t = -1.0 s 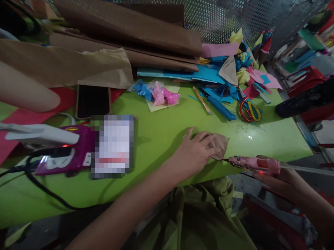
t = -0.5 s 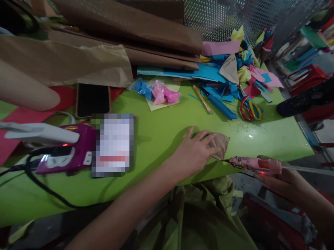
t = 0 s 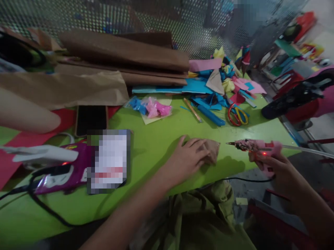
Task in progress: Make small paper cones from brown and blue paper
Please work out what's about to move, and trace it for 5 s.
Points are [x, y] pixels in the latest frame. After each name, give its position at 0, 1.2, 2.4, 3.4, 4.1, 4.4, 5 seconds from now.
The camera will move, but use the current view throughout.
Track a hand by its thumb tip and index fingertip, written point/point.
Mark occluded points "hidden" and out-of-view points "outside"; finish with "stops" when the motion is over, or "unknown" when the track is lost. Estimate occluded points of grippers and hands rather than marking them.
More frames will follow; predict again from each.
small brown paper cone piece: [211, 151] [208, 145] [206, 131] [203, 129] [209, 116] [210, 116] [207, 118]
pink hot glue gun: [262, 149] [246, 131] stops
left hand: [204, 161]/[210, 154] [198, 139]/[200, 130] [193, 126]/[199, 117] [202, 132]/[192, 130] [210, 132]/[206, 129] [208, 128]/[201, 121] [200, 123]/[199, 124]
right hand: [257, 154]/[252, 157] [246, 133]/[251, 143] [217, 133]/[212, 128] [214, 126]/[206, 115] [213, 121]/[209, 119] [216, 120]/[212, 118] [211, 122]/[205, 115]

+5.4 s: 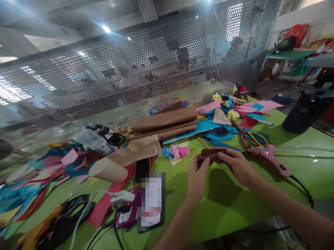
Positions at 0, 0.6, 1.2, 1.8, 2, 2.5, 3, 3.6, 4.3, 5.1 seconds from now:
small brown paper cone piece: [214, 153] [213, 154] [209, 159] [206, 160] [206, 160] [205, 160] [205, 157] stops
left hand: [209, 157]/[209, 159] [209, 158]/[207, 161] [205, 159]/[205, 159] [203, 159]/[207, 157] [202, 157]/[209, 157] [201, 155]/[209, 157] [205, 158]/[207, 156] [209, 160]/[212, 157] stops
right hand: [218, 154]/[212, 150] [217, 156]/[212, 151] [216, 158]/[214, 152] [216, 159]/[213, 154] [215, 158]/[213, 153] [215, 159]/[212, 155] [215, 163]/[212, 149] [215, 158]/[216, 155] [217, 154]/[217, 156] [216, 157]/[217, 157]

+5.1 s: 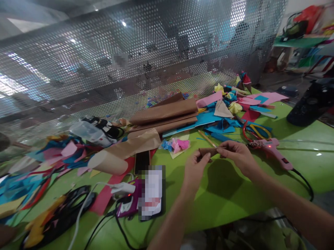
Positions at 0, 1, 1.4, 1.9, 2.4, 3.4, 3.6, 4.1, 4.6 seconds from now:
left hand: [211, 153]/[213, 150] [209, 152]/[211, 149] [211, 154]/[213, 150] [210, 154]/[211, 152] [211, 154]/[213, 150] [211, 153]/[212, 150] [211, 153]/[213, 149] [206, 149]/[211, 150] [211, 153]/[213, 150]
right hand: [217, 150]/[218, 150] [221, 148]/[220, 143] [222, 148]/[221, 145] [222, 149]/[223, 146] [222, 150]/[220, 145] [220, 148]/[221, 150] [221, 147]/[221, 150] [220, 148]/[222, 149] [218, 151]/[220, 152]

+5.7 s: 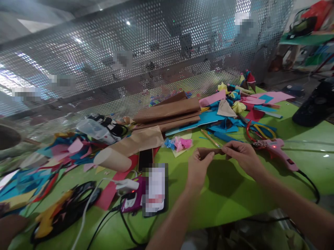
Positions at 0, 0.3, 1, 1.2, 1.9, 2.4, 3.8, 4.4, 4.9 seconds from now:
small brown paper cone piece: [210, 151] [210, 150] [210, 151] [210, 150] [210, 151] [210, 151] [214, 147] [216, 145] [209, 149]
left hand: [214, 153]/[212, 152] [212, 152]/[210, 152] [214, 153]/[212, 152] [212, 152]/[211, 150] [215, 153]/[216, 150] [214, 153]/[214, 151] [208, 149]/[210, 150] [215, 153]/[207, 139] [216, 152]/[215, 148]

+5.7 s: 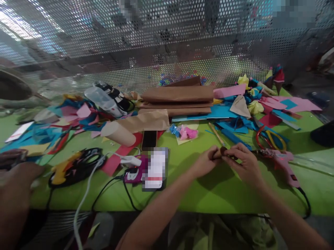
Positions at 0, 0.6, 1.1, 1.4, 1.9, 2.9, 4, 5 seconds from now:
right hand: [225, 156]/[223, 155] [226, 154]/[224, 153] [225, 155]/[223, 155] [228, 155]/[225, 152] [225, 158]/[223, 155] [221, 165]/[215, 161] [227, 155]/[223, 154] [232, 153]/[231, 153]

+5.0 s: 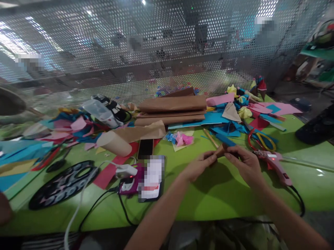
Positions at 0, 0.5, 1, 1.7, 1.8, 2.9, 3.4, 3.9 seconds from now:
pink hot glue gun: [273, 159] [273, 159] [273, 159] [273, 159] [273, 159] [272, 160] [275, 161] [294, 163]
left hand: [218, 156]/[220, 156] [217, 154]/[218, 146] [214, 155]/[219, 146] [215, 155]/[218, 144] [215, 155]/[220, 146] [214, 155]/[221, 152] [213, 155]/[220, 152] [215, 157]/[223, 154]
right hand: [226, 154]/[226, 154] [225, 154]/[224, 153] [228, 152]/[226, 146] [226, 152]/[224, 148] [226, 152]/[224, 150] [280, 166]/[282, 163] [280, 172]/[279, 169] [294, 179]/[284, 178]

